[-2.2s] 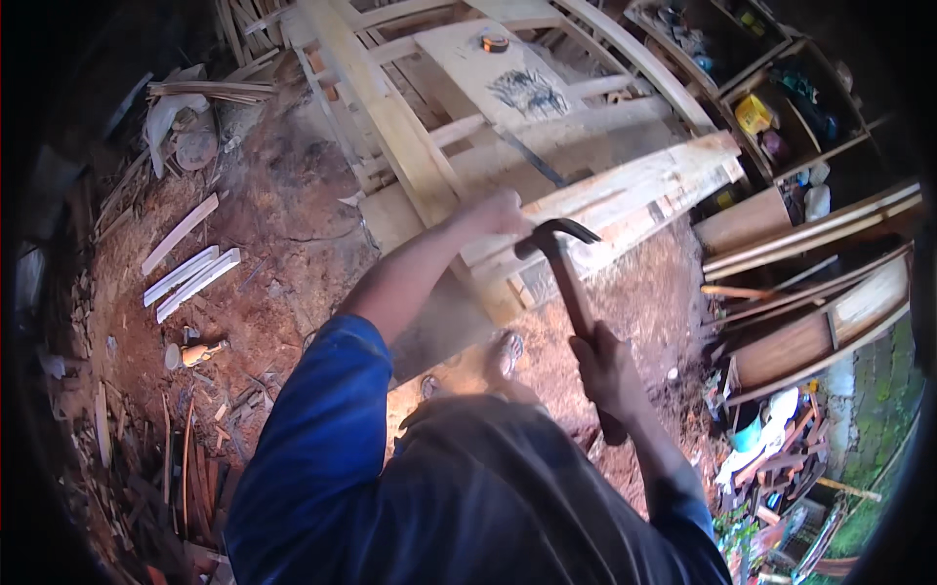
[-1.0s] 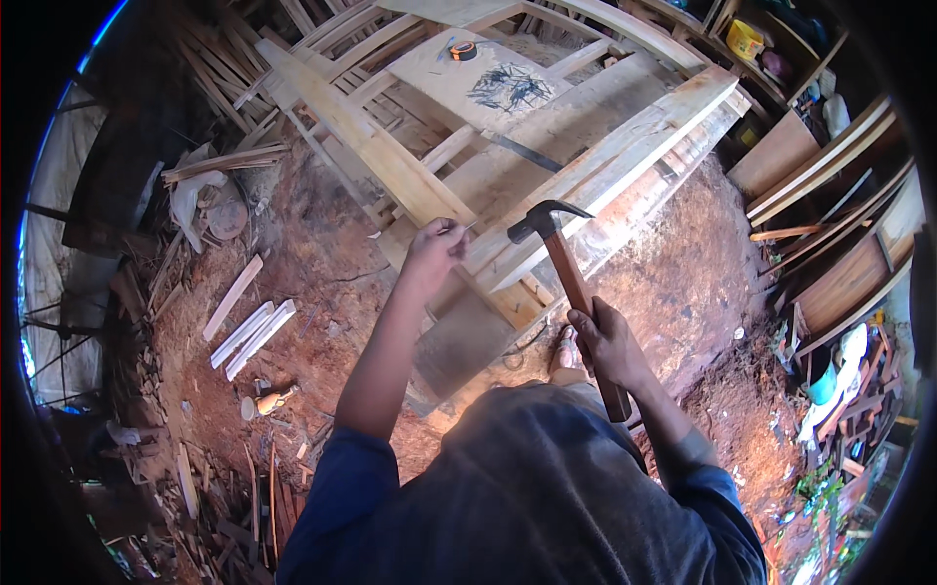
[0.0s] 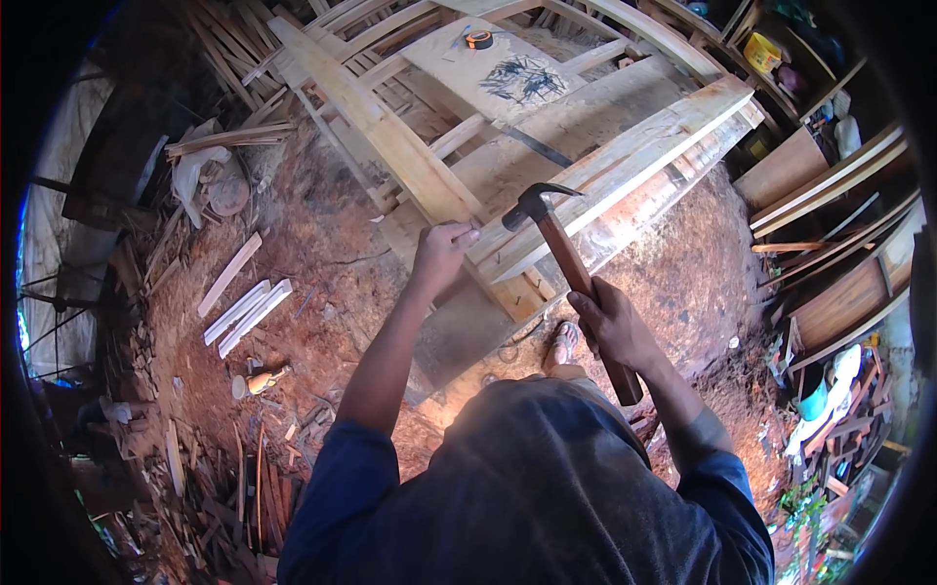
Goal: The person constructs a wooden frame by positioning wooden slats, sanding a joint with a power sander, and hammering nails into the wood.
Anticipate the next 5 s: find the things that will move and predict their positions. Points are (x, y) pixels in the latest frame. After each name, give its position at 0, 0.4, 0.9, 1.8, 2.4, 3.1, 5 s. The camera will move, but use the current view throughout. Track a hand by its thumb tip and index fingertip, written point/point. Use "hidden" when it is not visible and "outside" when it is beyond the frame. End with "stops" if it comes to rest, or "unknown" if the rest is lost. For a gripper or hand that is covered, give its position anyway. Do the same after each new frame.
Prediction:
claw hammer with wooden handle: (565, 260) (548, 183) (560, 141) (702, 49) (649, 214) (564, 82) (585, 92)
short wooden end rail: (618, 175) (618, 175) (618, 175) (618, 175) (618, 175) (618, 175) (636, 191)
long wooden side rail: (387, 135) (387, 135) (387, 135) (387, 135) (387, 135) (387, 135) (344, 140)
left hand: (476, 235)/(473, 231) (476, 237)/(472, 234) (471, 239)/(475, 235) (462, 245)/(462, 242) (448, 209)/(450, 201) (496, 135)/(486, 131) (375, 249)/(353, 246)
right hand: (576, 296)/(581, 309) (573, 240)/(593, 252) (571, 218)/(590, 228) (657, 134)/(651, 174) (663, 248)/(670, 263) (599, 92)/(595, 84) (656, 196)/(650, 168)

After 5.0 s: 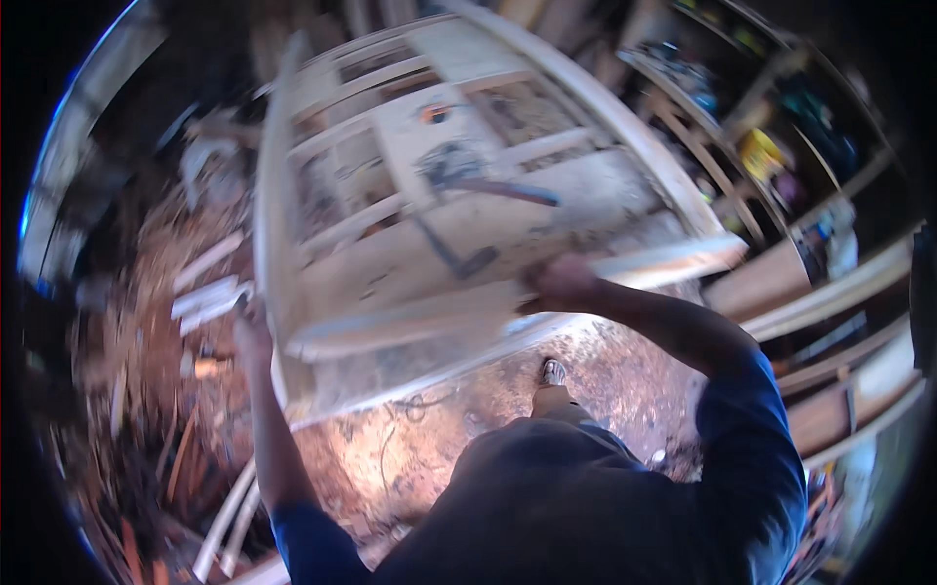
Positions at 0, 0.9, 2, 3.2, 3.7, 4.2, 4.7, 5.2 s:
claw hammer with wooden handle: (495, 187) (495, 187) (495, 187) (495, 187) (495, 187) (465, 186) (662, 134) (741, 228)
short wooden end rail: (505, 303) (546, 301) (540, 324) (557, 313) (552, 311) (554, 306) (575, 293) (596, 275)
long wooden side rail: (272, 197) (323, 133) (311, 132) (327, 130) (261, 174) stops
long wooden side rail: (600, 99) (578, 96) (628, 118) (625, 133) (608, 111) (660, 145) stops
left hand: (245, 313)/(236, 303) (527, 324)/(501, 302) (519, 342)/(497, 311) (528, 331)/(509, 300) (553, 313)/(530, 292) (554, 304)/(540, 284) (655, 257)/(658, 227) (676, 239)/(690, 223)
right hand: (512, 315)/(518, 282) (627, 174)/(642, 144) (709, 241)/(696, 204) (633, 158)/(624, 138) (620, 144)/(625, 116) (480, 201)/(483, 192) (667, 178)/(658, 173) (741, 241)/(738, 254)

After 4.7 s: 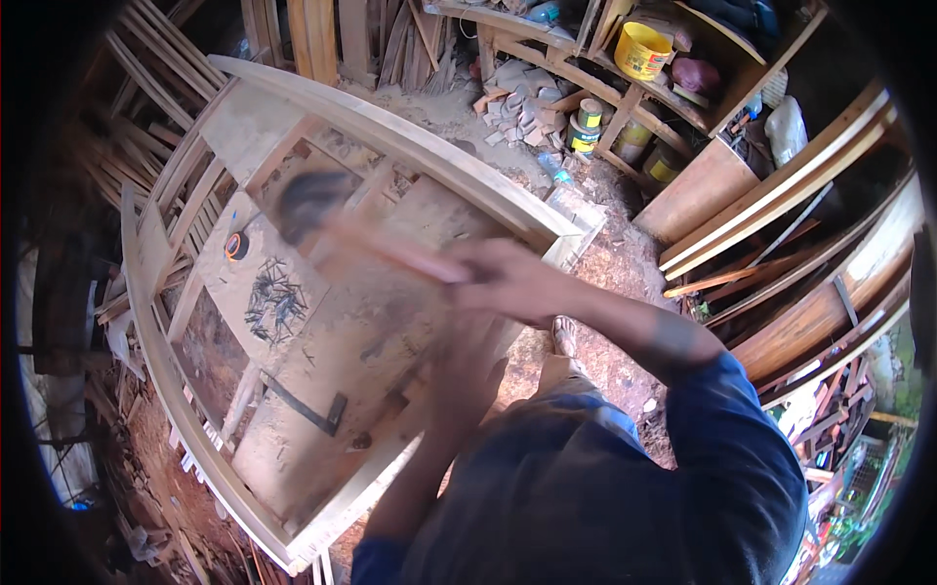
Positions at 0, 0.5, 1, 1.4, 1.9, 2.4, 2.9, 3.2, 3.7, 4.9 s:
claw hammer with wooden handle: (392, 252) (641, 213) (605, 232) (608, 227) (608, 221) (605, 226) (610, 215) (621, 200) (624, 196) (670, 151)
short wooden end rail: (439, 407) (454, 377) (458, 376) (461, 376) (463, 377) (463, 372) (463, 374) (465, 374) (456, 380) (453, 382)
left hand: (501, 359)/(489, 318) (540, 286)/(555, 249) (550, 290)/(561, 250) (584, 297)/(564, 249) (584, 297)/(565, 253) (586, 292)/(566, 250) (586, 295)/(564, 249) (588, 296)/(562, 254) (547, 291)/(547, 255) (539, 289)/(541, 255)
right hand: (446, 297)/(438, 277) (647, 225)/(649, 242) (614, 245)/(623, 257) (617, 243)/(627, 257) (618, 243)/(627, 256) (617, 239)/(628, 254) (621, 224)/(632, 241) (633, 212)/(642, 229) (632, 212)/(640, 229) (676, 166)/(675, 176)

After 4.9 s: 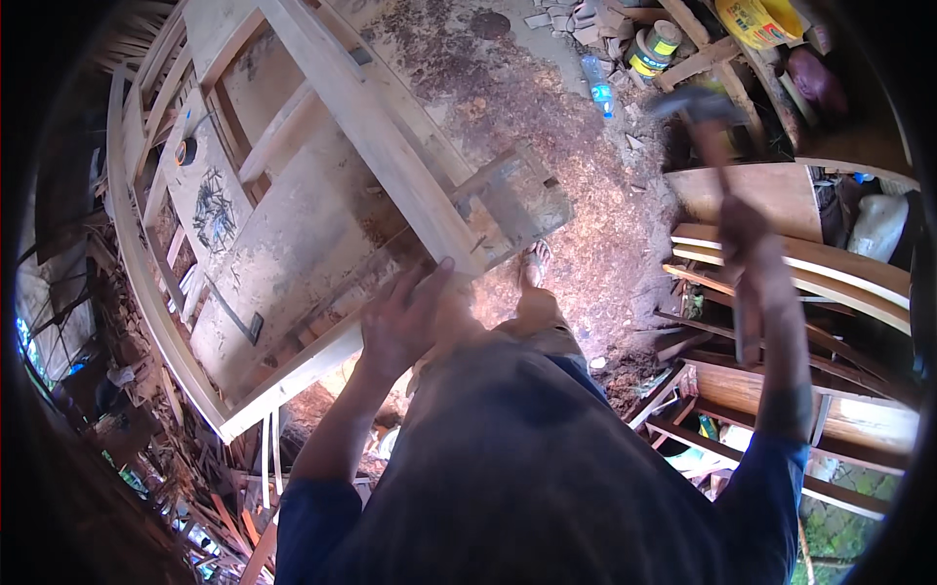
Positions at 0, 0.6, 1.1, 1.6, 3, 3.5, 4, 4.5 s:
claw hammer with wooden handle: (728, 190) (572, 270) (570, 264) (565, 277) (452, 426) (455, 503) (466, 519) (436, 448)
short wooden end rail: (340, 345) (328, 352) (327, 349) (339, 344) (323, 355) stops
long wooden side rail: (351, 102) (351, 102) (351, 102) (351, 102) (287, 84) (295, 86) stops
left hand: (436, 295)/(447, 260) (432, 299)/(409, 245) (441, 303)/(415, 232) (431, 301)/(413, 236) (464, 195)/(441, 184) (460, 186)/(446, 177) (469, 183)/(455, 171) (460, 177)/(443, 168)
right hand: (724, 211)/(714, 220) (577, 287)/(584, 307) (589, 287)/(590, 307) (622, 273)/(613, 287) (451, 420)/(432, 414) (481, 496)/(468, 488) (483, 504)/(469, 495) (468, 463)/(452, 452)

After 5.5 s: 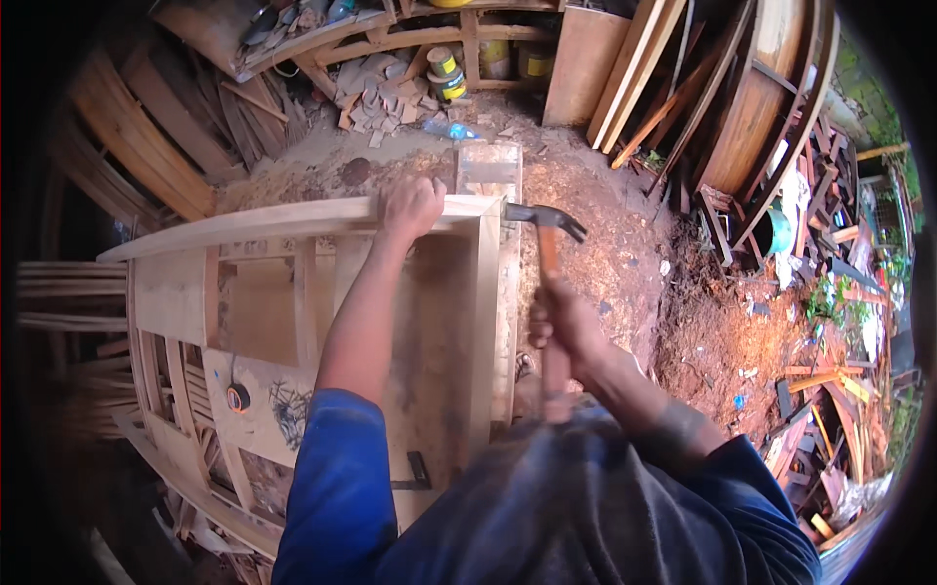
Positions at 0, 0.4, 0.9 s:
claw hammer with wooden handle: (550, 285) (535, 293) (534, 303)
right hand: (570, 280)/(562, 298) (530, 289)/(519, 310) (551, 288)/(538, 306)

